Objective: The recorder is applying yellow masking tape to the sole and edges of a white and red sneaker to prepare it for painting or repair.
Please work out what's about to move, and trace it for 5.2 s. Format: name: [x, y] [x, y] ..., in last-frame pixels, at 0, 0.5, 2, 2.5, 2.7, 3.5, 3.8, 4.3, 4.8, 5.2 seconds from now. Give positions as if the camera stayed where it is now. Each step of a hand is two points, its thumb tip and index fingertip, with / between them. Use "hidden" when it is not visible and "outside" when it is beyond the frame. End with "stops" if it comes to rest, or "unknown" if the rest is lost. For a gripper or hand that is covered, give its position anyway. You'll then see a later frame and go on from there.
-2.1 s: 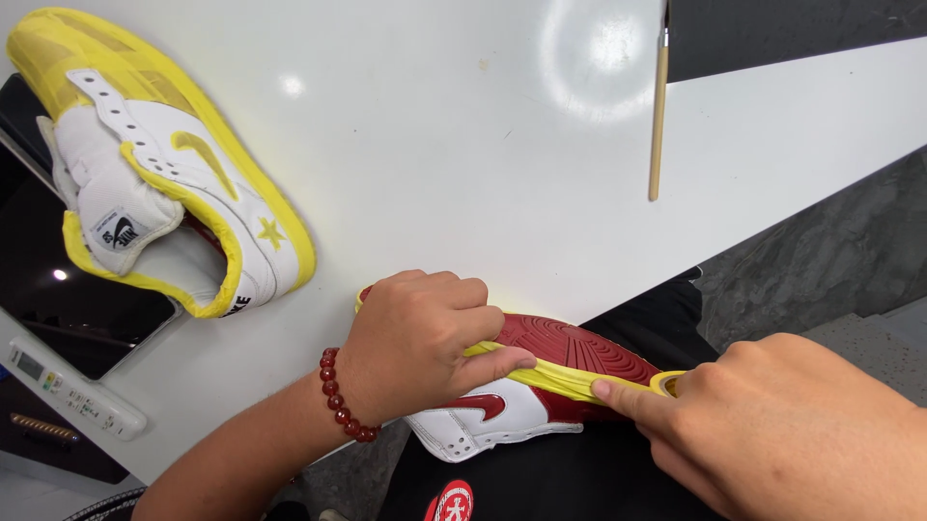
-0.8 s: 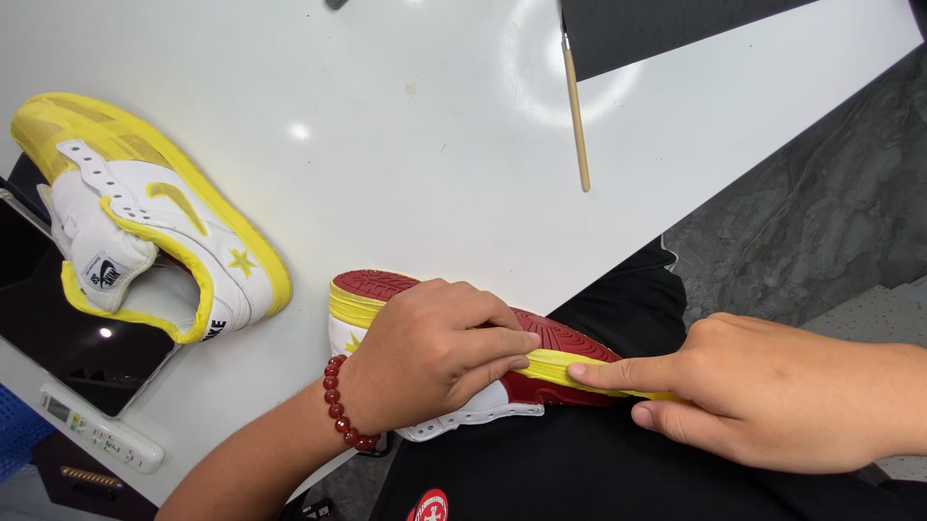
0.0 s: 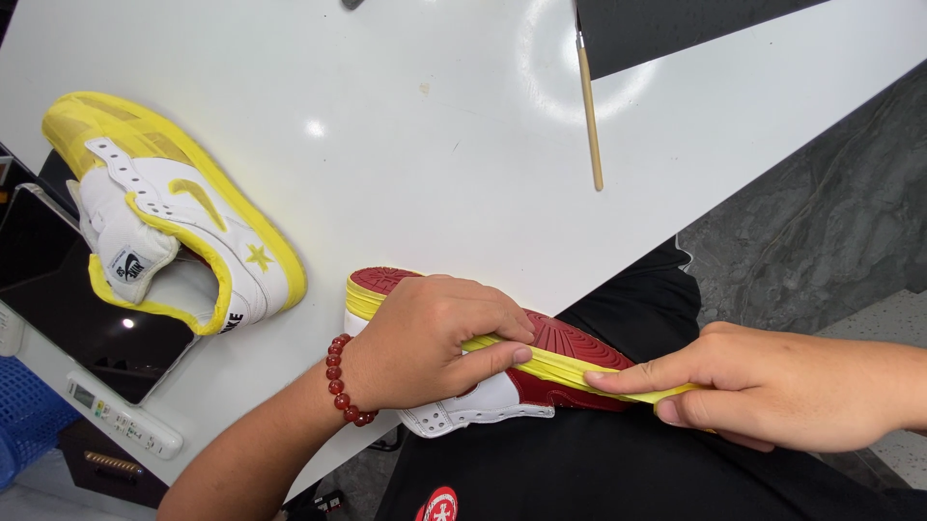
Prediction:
white and red sneaker: [490, 359] [489, 362] [474, 385] [472, 455] [449, 467] [422, 454] [421, 447] [422, 432] stops
narrow yellow masking tape roll: [695, 388] hidden [665, 334] [633, 348] [619, 361] [574, 386] [584, 389] [589, 366] [581, 358] [577, 354]
left hand: [527, 356]/[523, 347] [531, 353]/[508, 347] [560, 396]/[550, 332] [469, 477]/[528, 384] [446, 499]/[486, 395] [409, 434]/[432, 401] [501, 412]/[471, 385] [524, 419]/[541, 390] [507, 402]/[538, 373] [508, 402]/[536, 361]
right hand: [678, 405]/[598, 380] [674, 408]/[612, 375] [648, 396]/[616, 374] [665, 456]/[605, 427] [650, 465]/[572, 432] [563, 438]/[530, 423] [568, 413]/[537, 381] [551, 387]/[563, 391] [538, 379]/[550, 381] [533, 374]/[549, 370]

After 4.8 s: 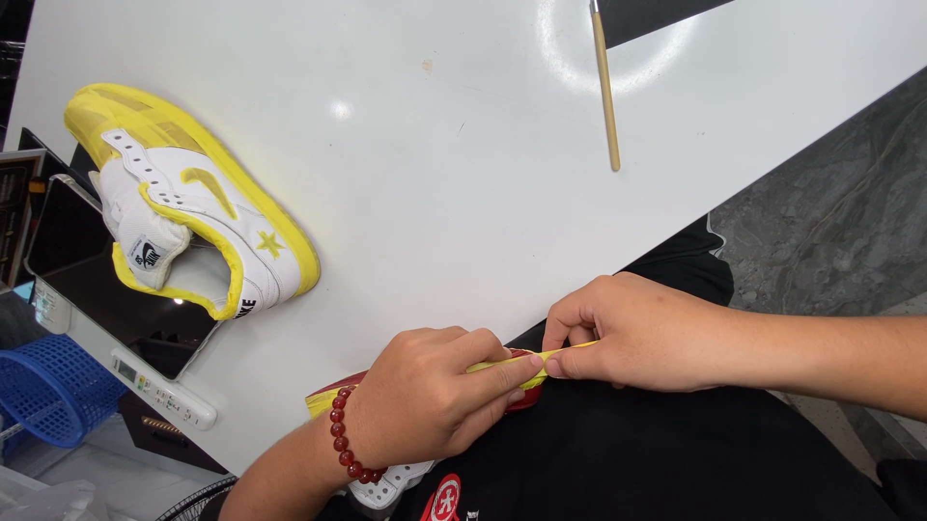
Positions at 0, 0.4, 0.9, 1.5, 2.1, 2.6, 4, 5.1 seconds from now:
white and red sneaker: [420, 417] [424, 412] [425, 409] [413, 443] outside outside outside outside
narrow yellow masking tape roll: [597, 350] [593, 346] [591, 353] [584, 259] [455, 136] stops
left hand: [508, 393]/[539, 365] [510, 393]/[538, 352] [510, 385]/[536, 349] [456, 432]/[458, 370] outside outside outside outside
right hand: [542, 371]/[557, 373] [537, 365]/[557, 362] [553, 362]/[552, 352] [582, 304]/[569, 273] [411, 342]/[370, 263] outside outside outside

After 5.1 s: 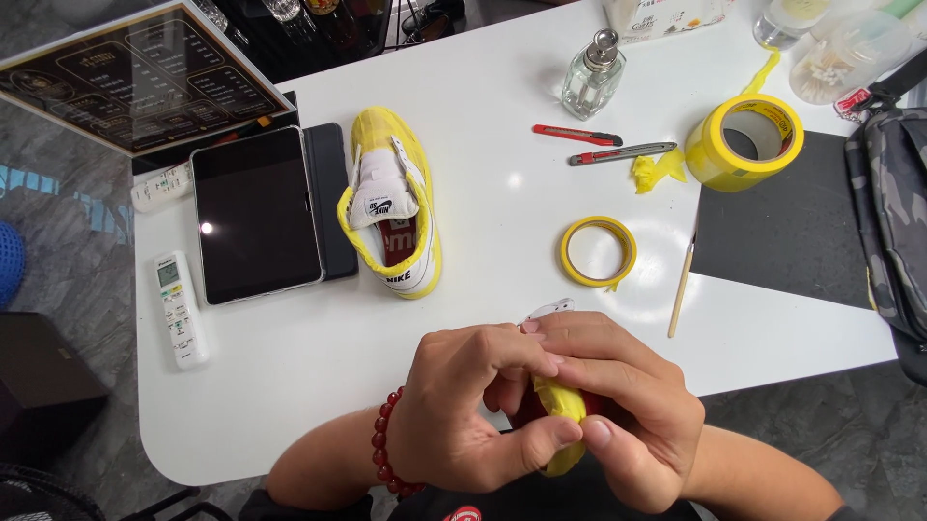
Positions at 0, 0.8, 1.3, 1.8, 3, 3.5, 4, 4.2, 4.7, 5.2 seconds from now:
white and red sneaker: [558, 398] [540, 373] [553, 366] [529, 352] [456, 311] [483, 341] [503, 371] [506, 369] [523, 339] [539, 325]
left hand: [570, 426]/[548, 362] [517, 335]/[543, 268] [540, 384]/[561, 266] [502, 358]/[547, 292] [382, 411]/[403, 348] [456, 491]/[428, 405] [459, 485]/[443, 476] [450, 492]/[451, 481] [523, 470]/[492, 463] [547, 449]/[521, 454]
right hand: [595, 425]/[550, 361] [552, 384]/[528, 307] [576, 370]/[547, 323] [554, 337]/[534, 271] [496, 412]/[481, 294] [499, 456]/[498, 400] [524, 484]/[528, 473] [529, 499]/[542, 466] [539, 467]/[555, 456] [553, 451]/[571, 446]

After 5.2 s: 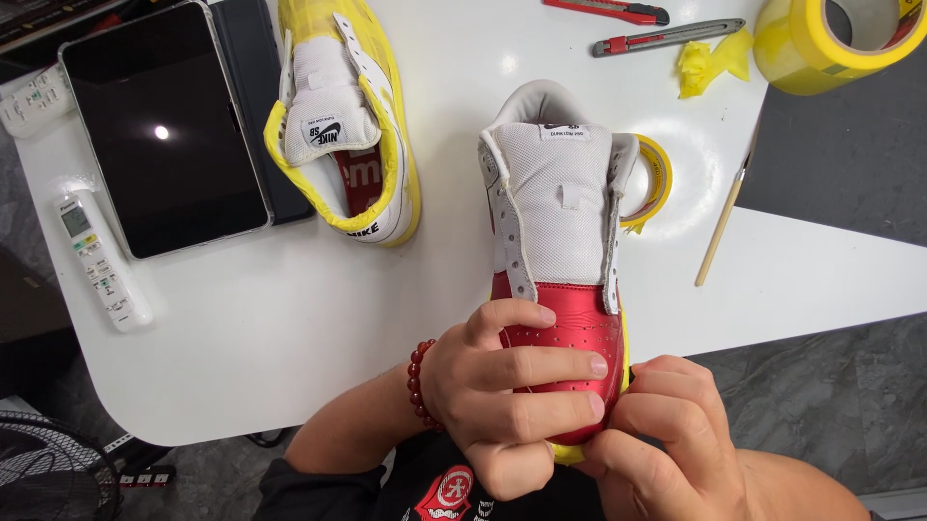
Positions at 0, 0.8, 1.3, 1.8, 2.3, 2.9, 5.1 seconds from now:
white and red sneaker: [559, 275] [534, 256] [516, 260] [517, 248] [524, 255] [512, 247] [585, 308]
left hand: [569, 438]/[539, 453] [577, 438]/[506, 425] [546, 445]/[487, 427] [566, 420]/[524, 412] [564, 411]/[538, 421] [519, 360]/[490, 240] unknown
right hand: [573, 424]/[598, 429] [558, 392]/[593, 388] [559, 370]/[590, 303] [588, 367]/[597, 305] [602, 304]/[595, 256] [581, 304]/[582, 221] [680, 270]/[704, 183]

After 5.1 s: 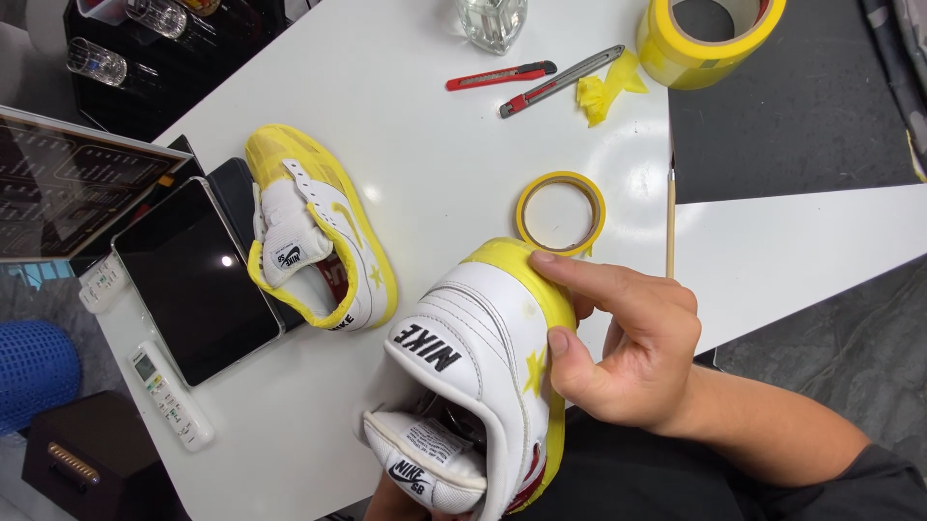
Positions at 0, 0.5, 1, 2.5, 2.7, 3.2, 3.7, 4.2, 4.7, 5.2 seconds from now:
white and red sneaker: [478, 379] [477, 405] [509, 408] [555, 481] [561, 488] [557, 490] [554, 488] [550, 482] [545, 494] [538, 486]
right hand: [558, 327]/[551, 252] [566, 336]/[539, 256] [595, 340]/[563, 276] [636, 449]/[619, 409] [647, 459]/[628, 416] [641, 456]/[620, 414] [634, 455]/[605, 420] [635, 449]/[605, 419] [591, 454]/[557, 431] [624, 452]/[572, 427]

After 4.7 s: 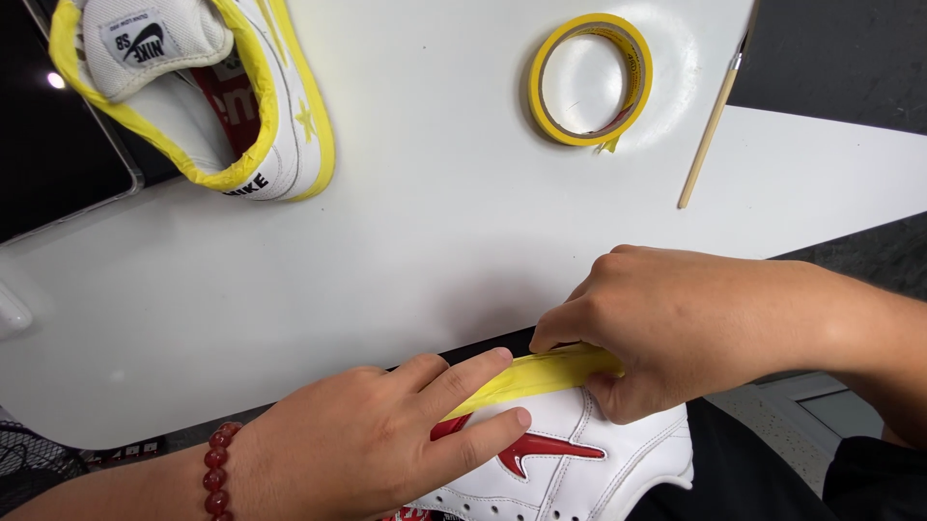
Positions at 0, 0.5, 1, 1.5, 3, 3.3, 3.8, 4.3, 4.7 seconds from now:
white and red sneaker: [539, 441] [529, 431] [540, 434] [538, 428] [542, 399] [548, 405] [557, 407] [524, 269] [501, 212]
left hand: [444, 459]/[511, 416] [395, 467]/[421, 353] [427, 476]/[448, 361] [427, 468]/[461, 347] [438, 445]/[472, 328] [437, 450]/[471, 334] [469, 452]/[499, 373] [342, 218]/[328, 34] [233, 139]/[286, 32]
right hand: [599, 398]/[551, 364] [637, 395]/[567, 357] [556, 401]/[539, 361] [532, 389]/[536, 354] [565, 350]/[533, 316] [593, 345]/[558, 321] [622, 365]/[586, 346] [594, 245]/[532, 241] [700, 174]/[570, 148]

